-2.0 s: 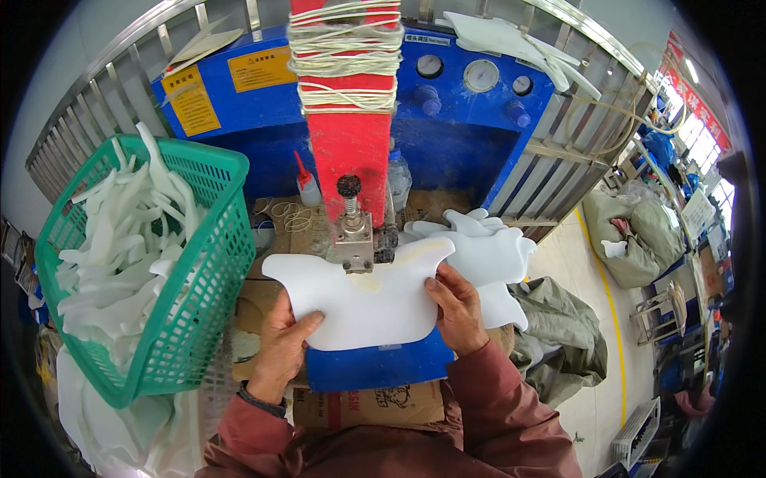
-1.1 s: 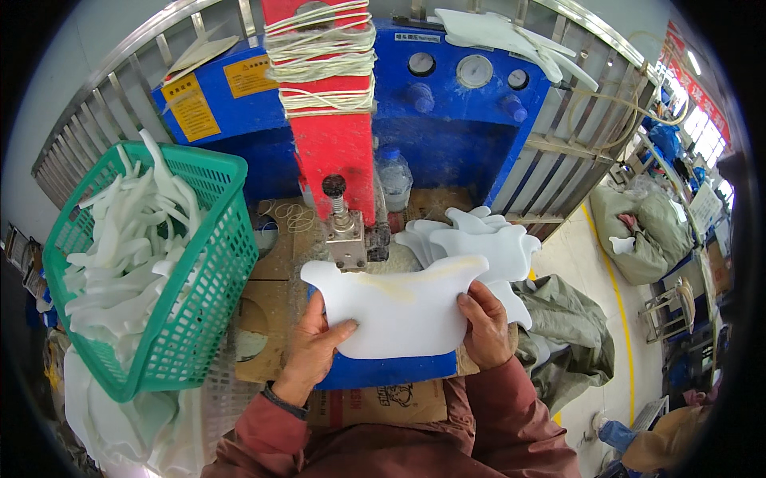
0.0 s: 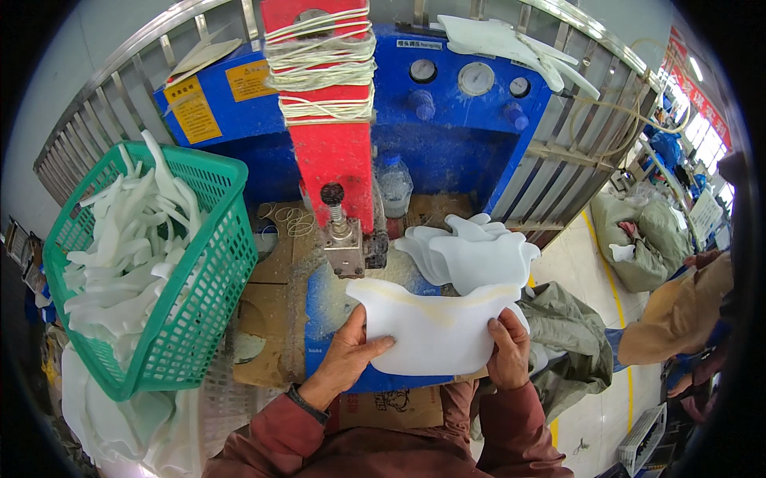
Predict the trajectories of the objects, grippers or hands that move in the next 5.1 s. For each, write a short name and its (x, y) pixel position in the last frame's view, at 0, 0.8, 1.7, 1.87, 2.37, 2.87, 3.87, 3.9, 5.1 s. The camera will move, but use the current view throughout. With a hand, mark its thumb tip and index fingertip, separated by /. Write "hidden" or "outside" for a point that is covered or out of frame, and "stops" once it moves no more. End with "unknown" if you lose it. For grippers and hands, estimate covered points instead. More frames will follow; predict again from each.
white winged foam sheet: (433, 335) (398, 367) (393, 369) (393, 369) (393, 369) (393, 369) (377, 382) stops
curved white foam strip: hidden hidden (134, 309) (133, 285) (159, 313) (388, 410) (386, 357) stops
left hand: (393, 340)/(390, 304) (337, 385)/(334, 366) (120, 334)/(120, 301) (101, 309)/(98, 284) (98, 368)/(86, 347) (347, 414)/(359, 397) (328, 358)/(325, 346) (328, 358)/(325, 346) (348, 355)/(347, 347)
right hand: (492, 322)/(486, 306) (440, 356)/(452, 348) (454, 360)/(451, 350) (448, 361)/(447, 352) (454, 386)/(452, 375) (391, 433)/(383, 396) (393, 383)/(381, 355) (393, 383)/(381, 355) (388, 367)/(378, 354)

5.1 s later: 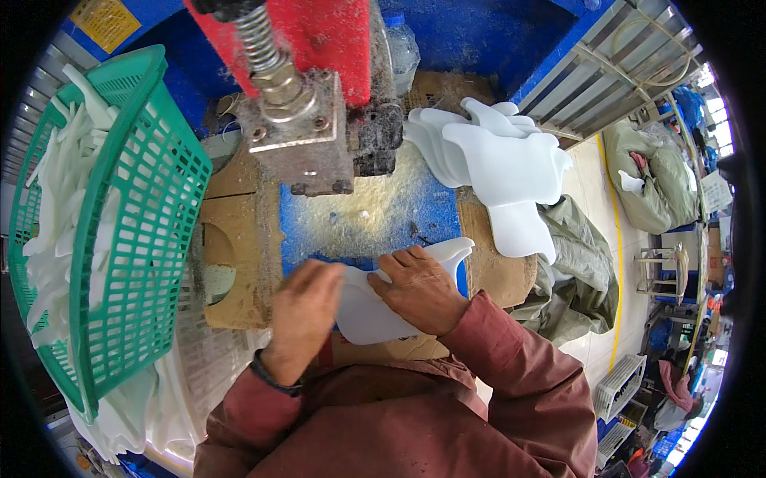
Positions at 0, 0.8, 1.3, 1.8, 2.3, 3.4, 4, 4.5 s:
white winged foam sheet: (381, 311) (399, 308) (401, 309) (401, 300) (396, 302) (396, 298) (409, 303) (385, 372)
curved white foam strip: (385, 282) (393, 283) (395, 281) (396, 282) (391, 283) (392, 276) (402, 280) (375, 371)
left hand: (337, 282)/(335, 272) (379, 297)/(369, 275) (378, 296)/(368, 277) (424, 288)/(425, 262) (421, 291)/(422, 266) (428, 288)/(429, 263) (377, 278)/(372, 243) (338, 410)/(338, 370)
right hand: (388, 294)/(375, 276) (446, 258)/(447, 247) (443, 259)/(442, 250) (451, 260)/(451, 250) (463, 254)/(464, 249) (466, 246)/(475, 245) (448, 277)/(457, 253) (414, 365)/(409, 311)

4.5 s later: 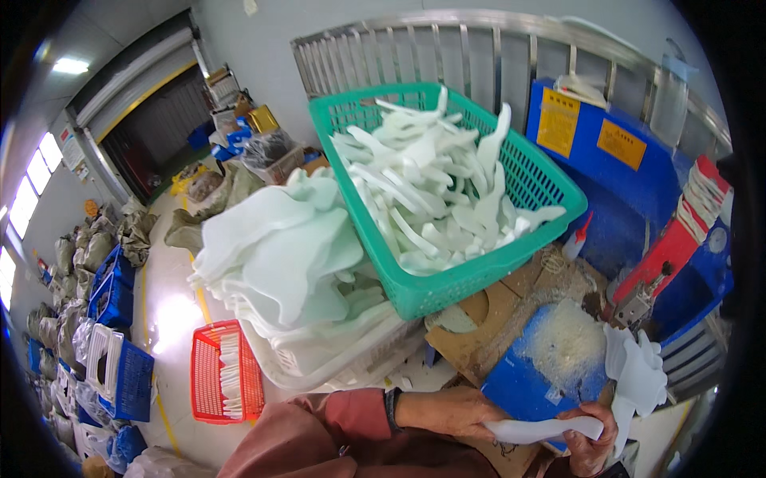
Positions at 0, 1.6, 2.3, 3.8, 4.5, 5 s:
white winged foam sheet: (541, 433) (639, 376) (648, 377) stops
white winged foam sheet: (263, 227) hidden (543, 381) (522, 353) (549, 357) (560, 354)
right hand: (567, 430)/(585, 400) (612, 393)/(622, 377) (547, 433)/(556, 411) (588, 352)/(588, 335) (612, 356)/(612, 342) (623, 353)/(622, 343)

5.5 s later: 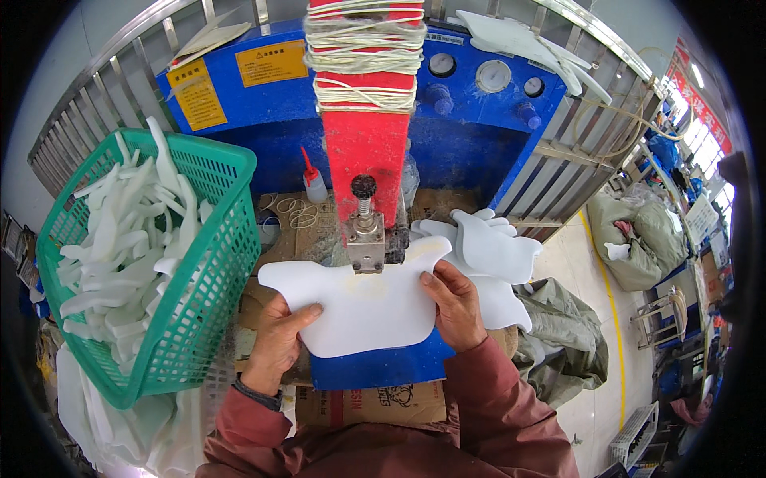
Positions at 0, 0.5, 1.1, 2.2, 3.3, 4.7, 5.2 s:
white winged foam sheet: (363, 308) (386, 313) (404, 316) (442, 326) (394, 354) stops
curved white foam strip: hidden hidden hidden hidden (106, 232) (335, 445) (388, 396)
left hand: (318, 308)/(313, 281) (341, 311)/(339, 286) (365, 314)/(362, 287) (406, 321)/(404, 299) (107, 271)/(102, 253) (267, 444)/(260, 411) (328, 376)/(332, 355)
right hand: (425, 277)/(416, 261) (450, 288)/(440, 272) (469, 296)/(460, 281) (499, 311)/(492, 296) (459, 343)/(458, 334) (370, 455)/(352, 430) (397, 417)/(389, 381)

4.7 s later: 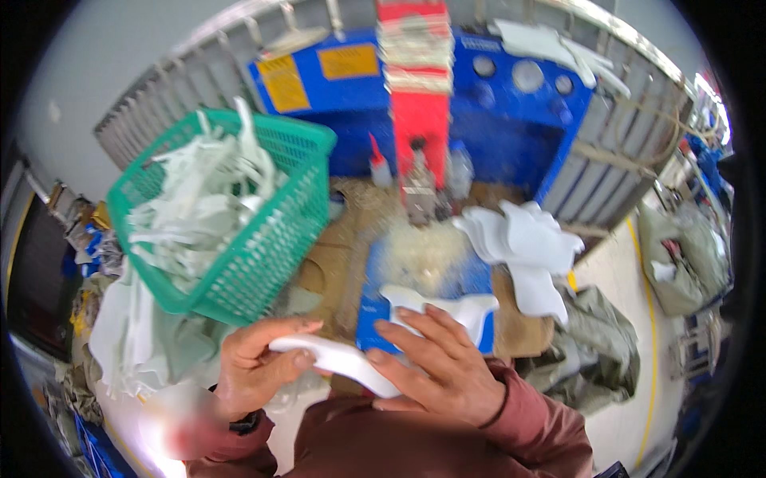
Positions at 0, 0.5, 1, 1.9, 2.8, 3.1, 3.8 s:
curved white foam strip: (365, 368) (422, 353) (432, 308) (433, 312) (437, 314) stops
left hand: (304, 358)/(308, 321) (371, 329)/(378, 311) (379, 300)/(381, 292) (383, 297)/(381, 293) (419, 320)/(421, 303) stops
right hand: (394, 393)/(385, 350) (426, 377)/(426, 336) (430, 339)/(422, 308) (426, 332)/(421, 307) (478, 319)/(477, 310) (478, 309)/(477, 302) (471, 312)/(470, 307)

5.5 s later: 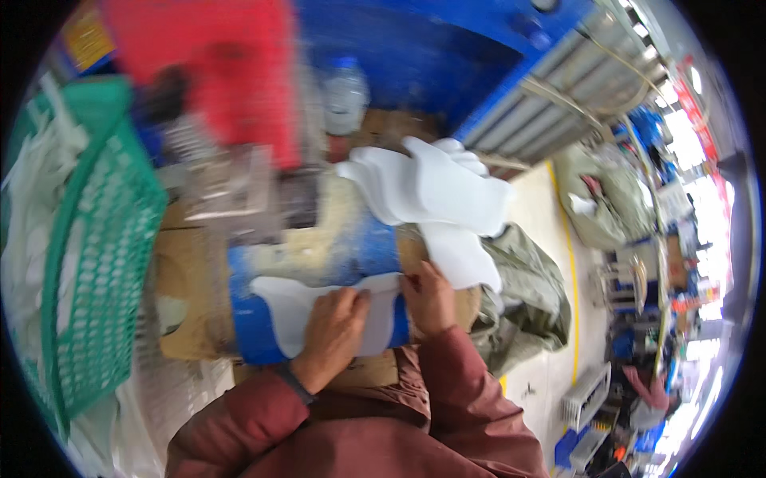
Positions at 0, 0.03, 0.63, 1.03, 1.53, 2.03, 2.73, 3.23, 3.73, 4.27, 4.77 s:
white winged foam sheet: (332, 320) (332, 320) (333, 335) (319, 343) (315, 367) (321, 380) (317, 389) (304, 399) (302, 407) (304, 404) (285, 403)
curved white foam strip: (329, 299) (330, 298) (325, 311) (314, 318) (305, 353) (317, 368) (315, 378) (304, 375) (297, 374) (308, 367) (286, 374)
left hand: (359, 313)/(365, 294) (361, 312)/(366, 294) (309, 317)/(302, 288) (246, 343)/(220, 309) (211, 340)/(227, 308) (225, 368)/(227, 323) (272, 386)/(265, 370) (282, 382)/(280, 355) (289, 379)/(289, 355) (295, 382)/(296, 361) (258, 372)/(262, 360)
right hand: (401, 278)/(409, 277) (402, 278)/(410, 276) (364, 317)/(364, 297) (367, 305)/(370, 282) (383, 378)/(396, 363) (395, 376)/(406, 358) (320, 400)/(311, 369) (311, 387)/(301, 367) (303, 384)/(292, 382) (310, 371)/(304, 358) (304, 381)/(303, 370)

